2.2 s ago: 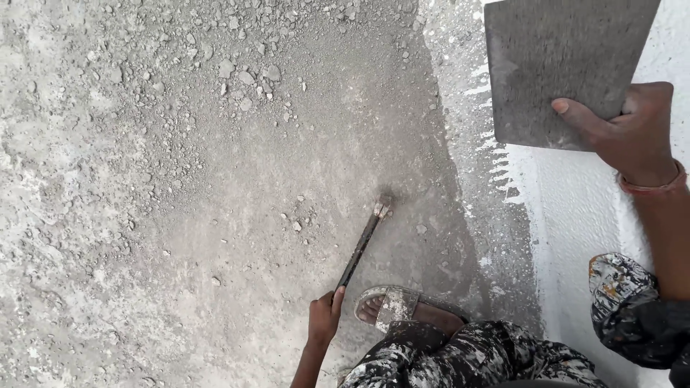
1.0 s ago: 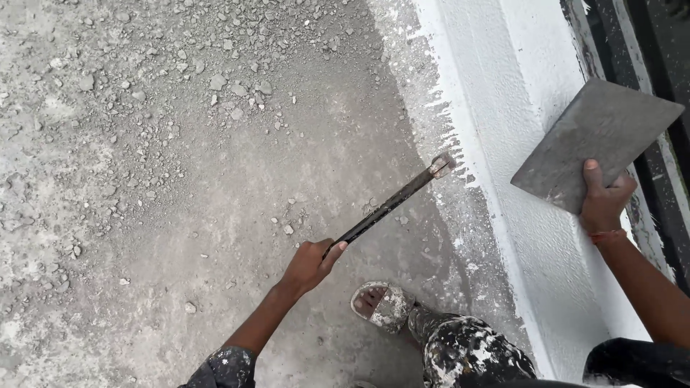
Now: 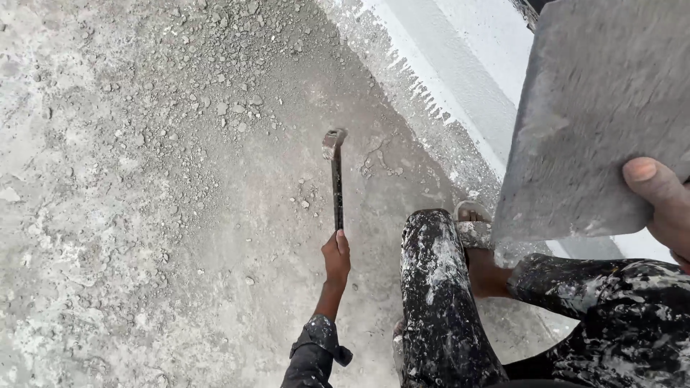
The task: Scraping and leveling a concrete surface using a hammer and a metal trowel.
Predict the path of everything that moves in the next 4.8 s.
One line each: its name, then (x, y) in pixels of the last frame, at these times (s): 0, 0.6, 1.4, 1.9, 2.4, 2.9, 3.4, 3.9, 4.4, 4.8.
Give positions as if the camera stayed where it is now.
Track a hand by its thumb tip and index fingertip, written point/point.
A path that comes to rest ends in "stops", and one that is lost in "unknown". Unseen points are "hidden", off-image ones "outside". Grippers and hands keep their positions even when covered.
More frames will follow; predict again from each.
claw hammer with black handle: (337, 185) (343, 218) (348, 235) (340, 202) (349, 183) (336, 177) (332, 175) (343, 170) (337, 166) (325, 133)
flat rectangular metal trowel: (598, 119) (528, 97) (568, 92) (572, 82) (577, 77) (585, 73) (582, 72) (589, 71) (588, 64) (593, 57)
left hand: (339, 228)/(346, 246) (337, 258)/(344, 281) (341, 270)/(350, 288) (333, 235)/(339, 258) (341, 208)/(342, 232) (329, 207)/(334, 231) (328, 204)/(335, 227) (337, 195)/(340, 220) (328, 187)/(331, 212) (331, 175)/(339, 192)
right hand: (600, 170)/(601, 147) (533, 150)/(555, 172) (579, 120)/(586, 142) (584, 108)/(582, 130) (587, 101)/(583, 133) (605, 96)/(587, 115) (607, 85)/(588, 113) (611, 82)/(593, 114) (616, 77)/(606, 116) (625, 66)/(611, 106)

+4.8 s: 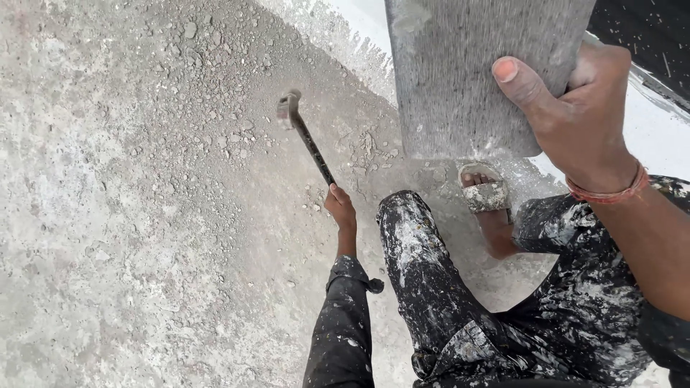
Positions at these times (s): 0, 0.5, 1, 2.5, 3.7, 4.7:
claw hammer with black handle: (312, 148) (268, 140) (245, 175) (228, 220) (321, 204) (326, 232)
flat rectangular metal trowel: (480, 63) (469, 77) (494, 73) (508, 80) (478, 87) (483, 103)
left hand: (328, 186)/(343, 197) (314, 184)/(329, 192) (301, 199)/(319, 207) (293, 232)/(315, 231) (328, 226)/(342, 242) (331, 256)/(350, 269)
right hand: (503, 73)/(521, 99) (492, 92)/(515, 122) (518, 74)/(541, 106) (555, 83)/(577, 124) (505, 104)/(527, 121) (526, 88)/(508, 66)

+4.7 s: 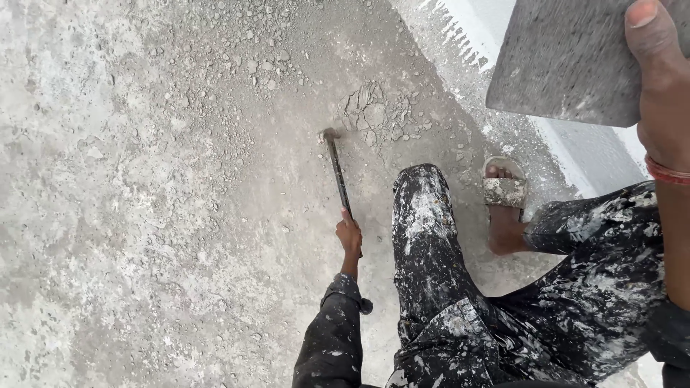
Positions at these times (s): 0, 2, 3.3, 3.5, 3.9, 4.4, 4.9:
claw hammer with black handle: (339, 178) (352, 185) (293, 72) (294, 63) (249, 56) (269, 39) (220, 53)
flat rectangular metal trowel: (582, 48) hidden (573, 16) (577, 15) (576, 20) (585, 22) (579, 22)
left hand: (338, 203)/(353, 220) (356, 218)/(362, 229) (306, 130)/(317, 146) (323, 119)/(331, 131) (292, 117)/(307, 132) (290, 111)/(306, 129) (259, 124)/(276, 141)

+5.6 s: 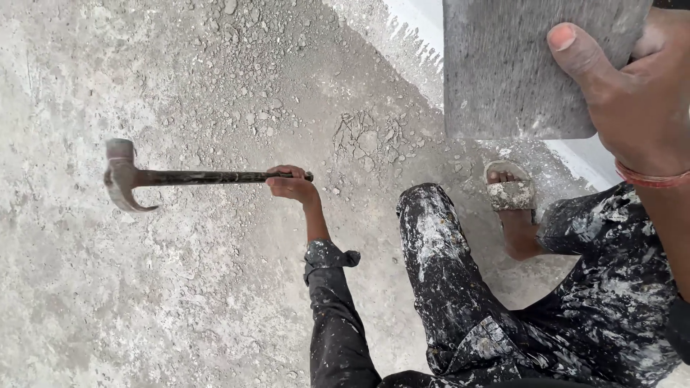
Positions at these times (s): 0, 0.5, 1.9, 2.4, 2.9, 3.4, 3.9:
claw hammer with black handle: (199, 177) (193, 167) (275, 186) (299, 133) (323, 129) (350, 139) (348, 143)
flat rectangular metal trowel: (530, 56) (527, 46) (522, 54) (527, 46) (538, 20) (550, 22) (537, 18)
left hand: (281, 176)/(300, 175) (277, 173)/(298, 169) (291, 223)/(309, 234) (303, 172)/(315, 190) (320, 162)/(333, 180) (344, 173)/(352, 194) (347, 166)/(356, 187)
right hand: (575, 51)/(575, 63) (555, 56)/(576, 94) (555, 54)/(560, 59) (551, 58)/(576, 99) (550, 39)/(572, 80) (564, 38)/(578, 80) (551, 31)/(570, 72)

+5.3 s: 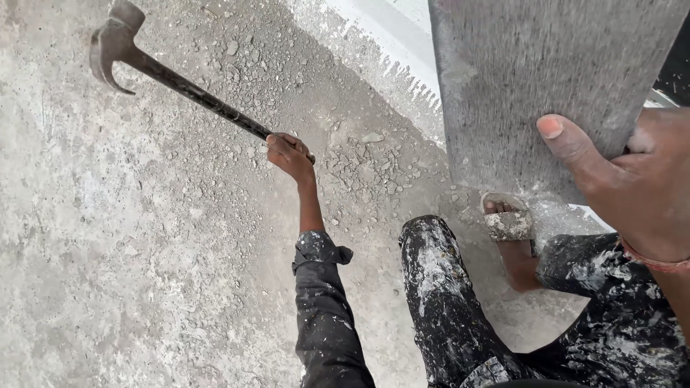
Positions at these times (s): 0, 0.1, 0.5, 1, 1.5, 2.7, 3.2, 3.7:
claw hammer with black handle: (198, 96) (288, 129) (144, 144) (98, 138) (136, 89) (196, 167) (177, 152) (236, 124)
flat rectangular metal trowel: (544, 84) (550, 83) (548, 76) (545, 76) (519, 72) (508, 87) (485, 73) (508, 71)
left hand: (286, 142)/(307, 154) (314, 159)/(329, 170) (248, 163)/(273, 167) (224, 170)/(249, 176) (231, 153)/(259, 159) (259, 169)/(280, 169) (282, 172)/(300, 188) (291, 167)/(313, 178)
right hand: (547, 125)/(571, 165) (548, 134)/(573, 164) (552, 120)/(571, 152) (546, 105)/(566, 133) (519, 109)/(541, 132) (526, 118)/(538, 123) (506, 119)/(537, 144) (516, 122)/(549, 149)

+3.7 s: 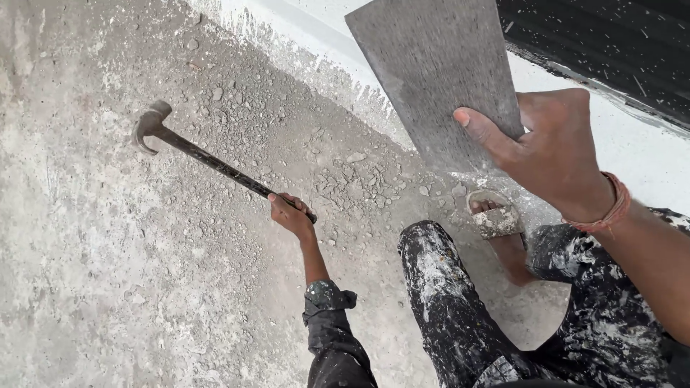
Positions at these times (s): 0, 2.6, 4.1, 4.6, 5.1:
claw hammer with black handle: (218, 165) (348, 385) hidden hidden (317, 329)
flat rectangular metal trowel: (440, 78) (429, 324) (376, 218) (300, 124) (389, 178)
left hand: (276, 197)/(299, 204) (393, 387)/(412, 382) unknown
right hand: (457, 121)/(494, 141) (422, 307)/(416, 296) (377, 217)/(374, 202) (309, 118)/(305, 116) (384, 169)/(379, 165)

